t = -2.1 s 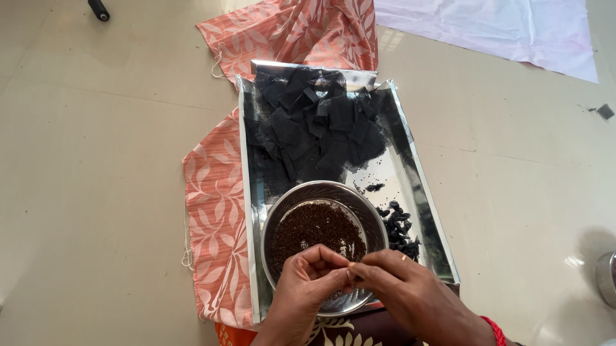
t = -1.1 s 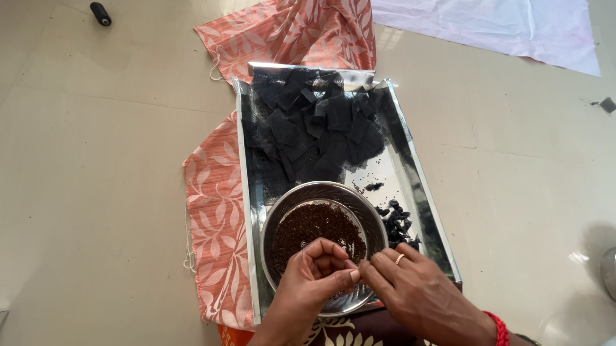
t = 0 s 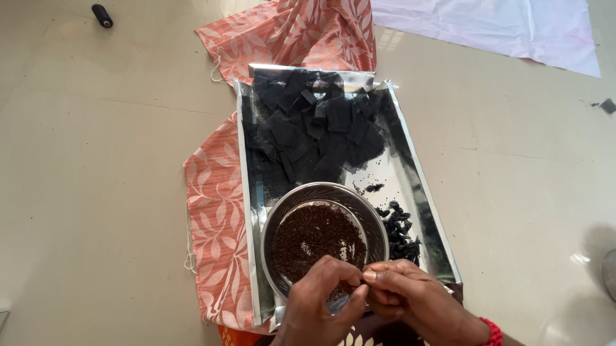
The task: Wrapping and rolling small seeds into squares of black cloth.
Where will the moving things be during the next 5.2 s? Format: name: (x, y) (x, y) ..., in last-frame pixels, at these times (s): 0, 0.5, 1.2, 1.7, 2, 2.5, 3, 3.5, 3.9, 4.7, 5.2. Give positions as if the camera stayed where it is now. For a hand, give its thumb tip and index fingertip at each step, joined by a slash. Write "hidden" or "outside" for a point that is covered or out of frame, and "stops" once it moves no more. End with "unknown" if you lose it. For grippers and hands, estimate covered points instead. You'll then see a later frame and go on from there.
small rolled black cloth bundle: (363, 279) (353, 284) (356, 278) (369, 282) hidden hidden hidden (393, 188) stops
black cloth square: hidden hidden hidden hidden hidden (333, 161) (333, 223) (319, 248) (321, 248) (338, 257) (338, 258)
left hand: (364, 289)/(354, 284) (350, 284)/(338, 269) (348, 276)/(335, 262) (369, 292)/(362, 283) (349, 265)/(347, 251) (343, 262)/(345, 255) (325, 232)/(321, 213) (314, 238)/(318, 237) (312, 240)/(320, 233) (337, 253)/(349, 247) (337, 253)/(349, 250)
right hand: (367, 276)/(380, 299) (366, 308)/(357, 275) (364, 290)/(355, 253) (376, 283)/(386, 301) (404, 232)/(410, 224) (331, 166)/(324, 155) (354, 212)/(348, 215) (344, 289)/(332, 267) (348, 277)/(342, 270) (356, 253)/(346, 247) (358, 253)/(345, 243)

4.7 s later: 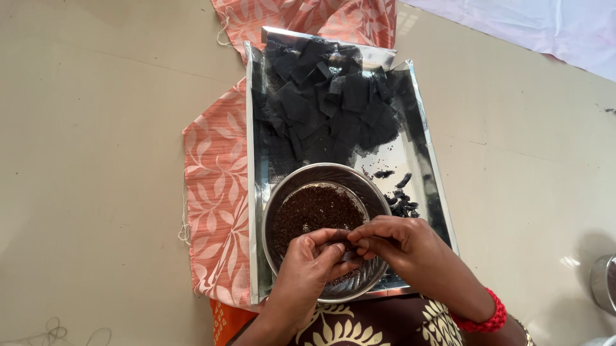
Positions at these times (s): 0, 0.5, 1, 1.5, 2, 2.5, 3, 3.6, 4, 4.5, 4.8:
left hand: (343, 242)/(355, 237) (343, 243)/(355, 240) (337, 240)/(350, 235) (339, 240)/(353, 235) (327, 233)/(340, 230) (328, 235)/(341, 232) (333, 238)/(348, 233) (333, 245)/(342, 238) (337, 249)/(346, 242) (343, 250)/(339, 227) (348, 255)/(352, 235)
right hand: (364, 244)/(353, 237) (365, 244)/(351, 232) (386, 236)/(376, 225) (375, 257)/(354, 240) (357, 262)/(355, 254) (365, 244)/(365, 238) (354, 274)/(351, 243) (363, 256)/(355, 249) (360, 256)/(355, 246) (363, 250)/(356, 238) (372, 250)/(365, 240)

